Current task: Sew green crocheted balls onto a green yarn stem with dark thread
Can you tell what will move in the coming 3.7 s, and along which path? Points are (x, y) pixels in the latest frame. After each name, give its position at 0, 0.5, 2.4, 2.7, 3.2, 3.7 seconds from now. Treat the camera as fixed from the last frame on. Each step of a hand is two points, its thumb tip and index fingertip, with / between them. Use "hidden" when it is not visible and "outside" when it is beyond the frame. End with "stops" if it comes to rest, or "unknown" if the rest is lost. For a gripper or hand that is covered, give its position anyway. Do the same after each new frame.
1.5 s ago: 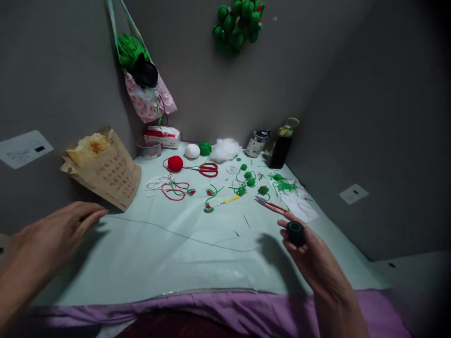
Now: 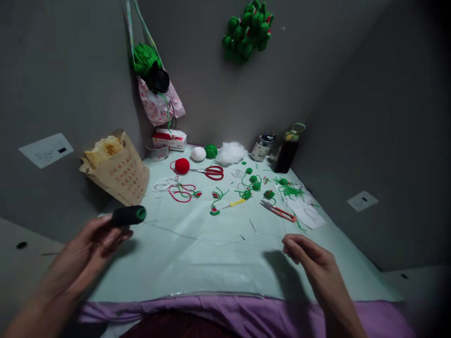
dark thread spool: (129, 216) (183, 244) hidden (141, 224) (174, 220) (169, 223)
left hand: (120, 218)/(105, 237) (170, 232)/(155, 268) unknown
right hand: (286, 242)/(283, 245) (232, 255)/(232, 215) (235, 276)/(228, 289) (349, 242)/(343, 248) (315, 219)/(313, 201) (286, 230)/(278, 239)

